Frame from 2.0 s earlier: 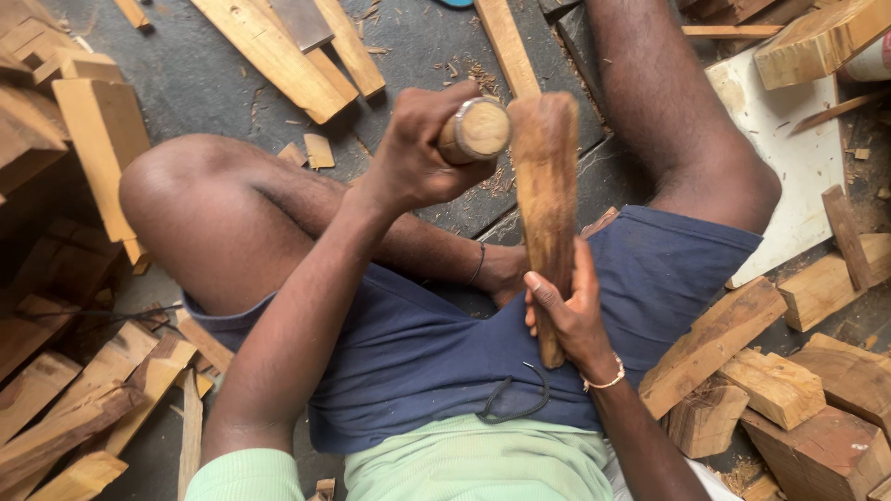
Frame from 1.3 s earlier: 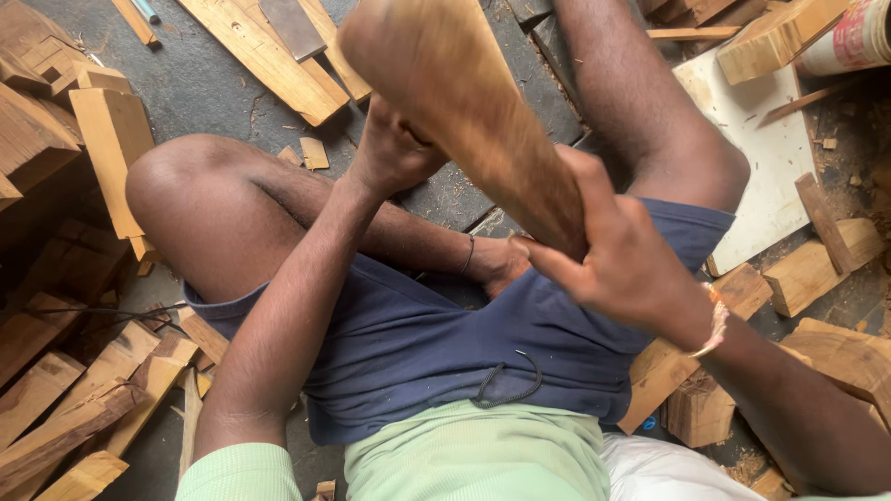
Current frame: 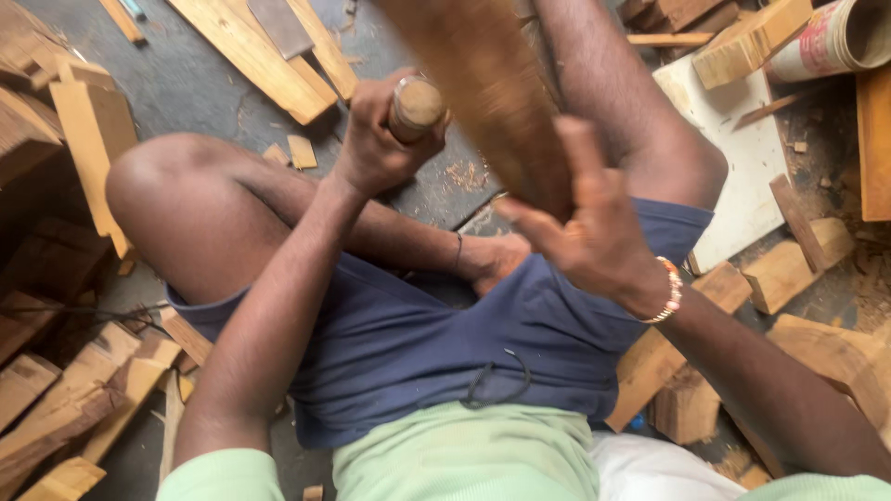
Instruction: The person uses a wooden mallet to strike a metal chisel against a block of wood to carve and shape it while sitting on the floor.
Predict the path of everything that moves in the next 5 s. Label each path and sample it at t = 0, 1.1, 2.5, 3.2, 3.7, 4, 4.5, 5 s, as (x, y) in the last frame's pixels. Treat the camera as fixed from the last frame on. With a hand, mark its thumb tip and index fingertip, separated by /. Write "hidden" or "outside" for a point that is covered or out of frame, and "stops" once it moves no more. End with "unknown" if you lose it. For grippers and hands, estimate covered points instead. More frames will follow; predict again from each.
wooden mallet: (480, 97) (552, 98) (776, 183) (529, 192) (514, 178) (517, 177) (765, 103) (489, 107)
chisel with round metal-ringed wooden handle: (414, 111) (421, 103) (417, 110) (353, 93) (380, 109) (407, 123) (412, 123) (401, 107)
left hand: (450, 119)/(426, 108) (453, 118)/(443, 109) (447, 123)/(430, 122) (405, 76)/(372, 73) (434, 107)/(409, 112) (451, 126)/(425, 128) (447, 122)/(418, 128) (442, 107)/(424, 97)
right hand: (510, 202)/(544, 127) (551, 186)/(588, 113) (562, 192)/(599, 122) (518, 243)/(531, 223) (513, 239)/(523, 214) (512, 237)/(524, 211) (672, 188)/(624, 134) (514, 216)/(536, 157)

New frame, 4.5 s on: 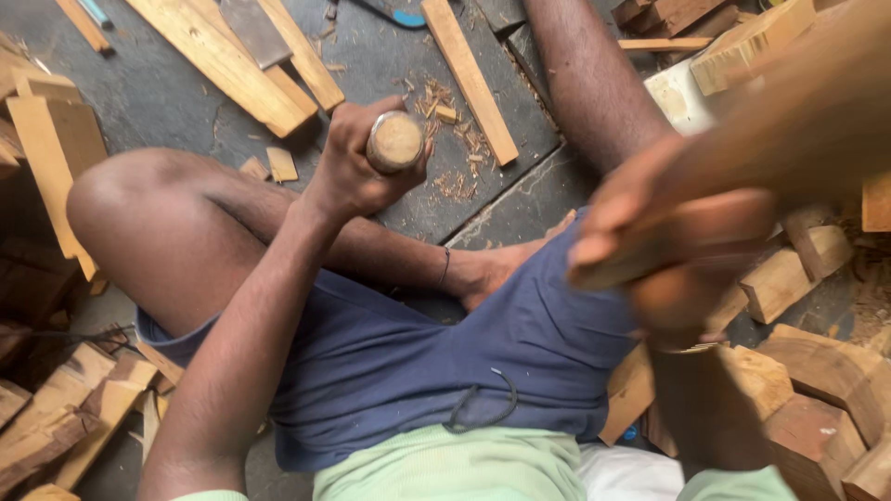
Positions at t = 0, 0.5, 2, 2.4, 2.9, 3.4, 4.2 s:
wooden mallet: (759, 153) (474, 132) (555, 134) (437, 117) (443, 121) (434, 116) (473, 117)
chisel with round metal-ringed wooden handle: (394, 145) (382, 129) (405, 131) (385, 140) (390, 144) (381, 139) (392, 119)
left hand: (431, 145)/(400, 150) (425, 130)/(406, 119) (436, 133)/(415, 123) (436, 130)/(424, 109) (440, 130)/(424, 112) (423, 133)/(411, 114) (427, 126)/(407, 121)
right hand: (659, 237)/(611, 175) (499, 246)/(523, 185) (526, 238)/(544, 200) (503, 230)/(523, 149) (507, 235)/(533, 153) (497, 227)/(520, 151) (506, 226)/(529, 159)

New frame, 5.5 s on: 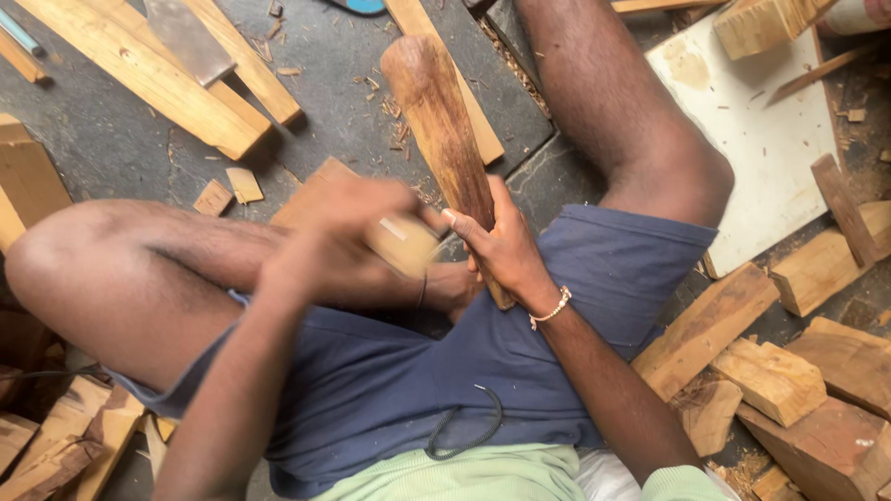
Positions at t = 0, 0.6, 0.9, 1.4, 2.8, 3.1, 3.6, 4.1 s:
wooden mallet: (445, 150) (459, 167) (471, 166) (666, 61) (553, 64) (561, 54) (499, 80) (477, 76)
chisel with round metal-ringed wooden handle: (404, 242) (326, 47) (383, 58) (398, 57) (380, 50) (394, 48) (295, 63) (248, 190)
left hand: (413, 225)/(398, 214) (401, 34)/outside (446, 59)/(415, 7) (443, 59)/(411, 30) (407, 47)/outside (409, 49)/outside (356, 77)/(325, 50) (322, 167)/(293, 166)
right hand: (446, 215)/(466, 202) (456, 215)/(471, 212) (465, 212)/(477, 205) (635, 107)/(623, 53) (529, 113)/(544, 84) (534, 93)/(541, 50) (485, 133)/(507, 112) (465, 165)/(486, 104)

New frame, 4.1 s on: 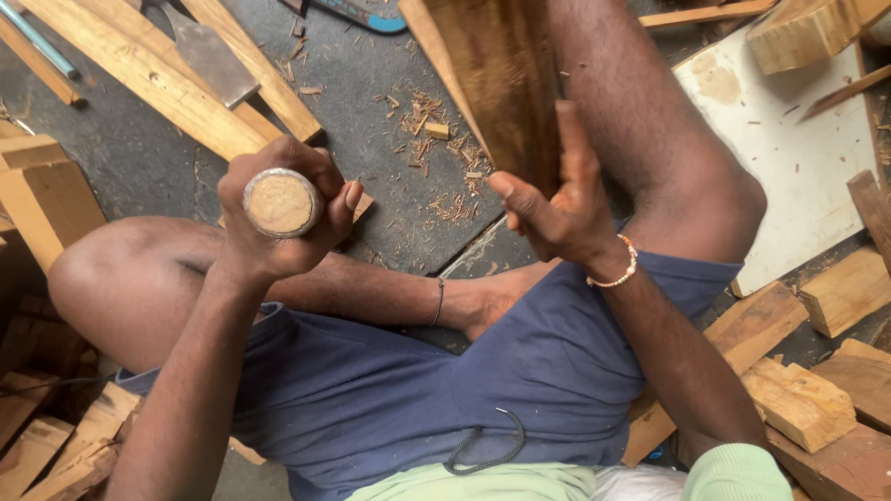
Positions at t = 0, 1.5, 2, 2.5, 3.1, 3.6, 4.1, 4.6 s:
wooden mallet: (508, 90) (468, 99) (360, 219) (488, 140) (542, 110) (722, 107) (556, 104) (546, 109)
chisel with round metal-ringed wooden handle: (283, 205) (293, 217) (310, 159) (329, 94) (458, 88) (459, 83) (443, 88) (424, 87)
left hand: (353, 182)/(326, 182) (367, 186)/(343, 194) (351, 203)/(337, 207) (406, 105)/(385, 116) (502, 96)/(478, 64) (488, 86)/(475, 56) (479, 101)/(464, 68) (462, 101)/(445, 72)
right hand: (494, 180)/(516, 117) (476, 204)/(496, 136) (484, 319)/(473, 203) (476, 202)/(498, 166) (524, 153)/(529, 155) (712, 126)/(696, 74) (543, 170)/(558, 148) (533, 164)/(551, 135)

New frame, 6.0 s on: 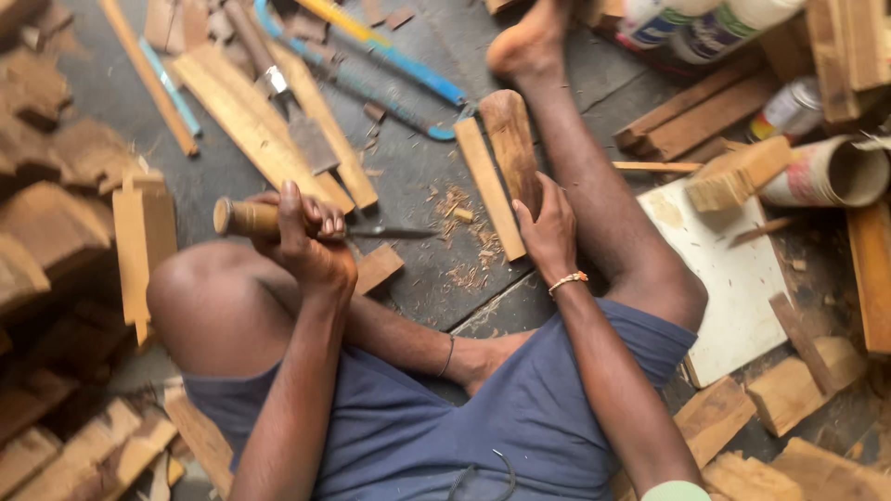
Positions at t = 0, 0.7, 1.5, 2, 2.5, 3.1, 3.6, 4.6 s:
wooden mallet: (514, 156) (491, 156) stops
chisel with round metal-ringed wooden handle: (313, 224) (451, 199) (477, 157) (478, 147) (478, 147) (476, 147) (453, 151) (451, 148)
reddish-brown wood piece with tenon: (374, 269) (374, 269) (70, 431) outside outside outside stops
left hand: (296, 191)/(287, 201) (130, 300)/(104, 288) (73, 395)/(103, 374) outside outside outside outside outside
right hand: (511, 206)/(539, 174) (474, 253)/(475, 235) (473, 215)/(478, 209) (477, 201)/(483, 195) (477, 197)/(482, 192) (476, 197)/(482, 191) (460, 202)/(463, 198) (456, 199)/(461, 195)

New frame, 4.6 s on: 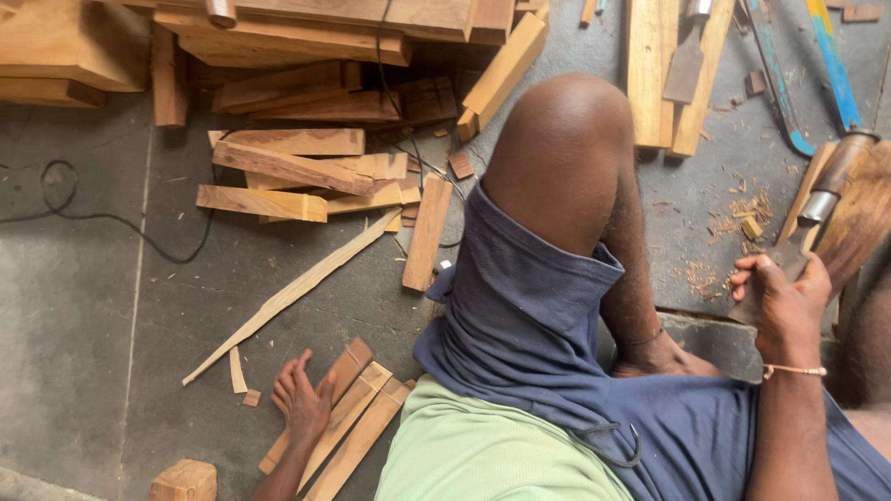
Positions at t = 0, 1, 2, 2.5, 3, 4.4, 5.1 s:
wooden mallet: (856, 223) (856, 223) (856, 223) (856, 223) (856, 223) (830, 251) outside
chisel with round metal-ringed wooden handle: (814, 212) (830, 251) (840, 263) (842, 262) (842, 259) (848, 264) (839, 240)
reddish-brown wood piece with scored end: (317, 404) (351, 328) (603, 227) (596, 258) (591, 259) hidden (693, 246)
left hand: (341, 375)/(310, 344) (402, 333)/(407, 307) (500, 234)/(513, 197) (471, 239)/(479, 215) (443, 223)/(449, 208) (860, 300)/(885, 264) (871, 291)/(865, 253)
right hand: (762, 257)/(769, 257) (772, 290)/(776, 293) (781, 299)/(783, 295) (782, 295)/(781, 295) (783, 292)/(778, 297) (760, 305)/(792, 300) (874, 342)/outside

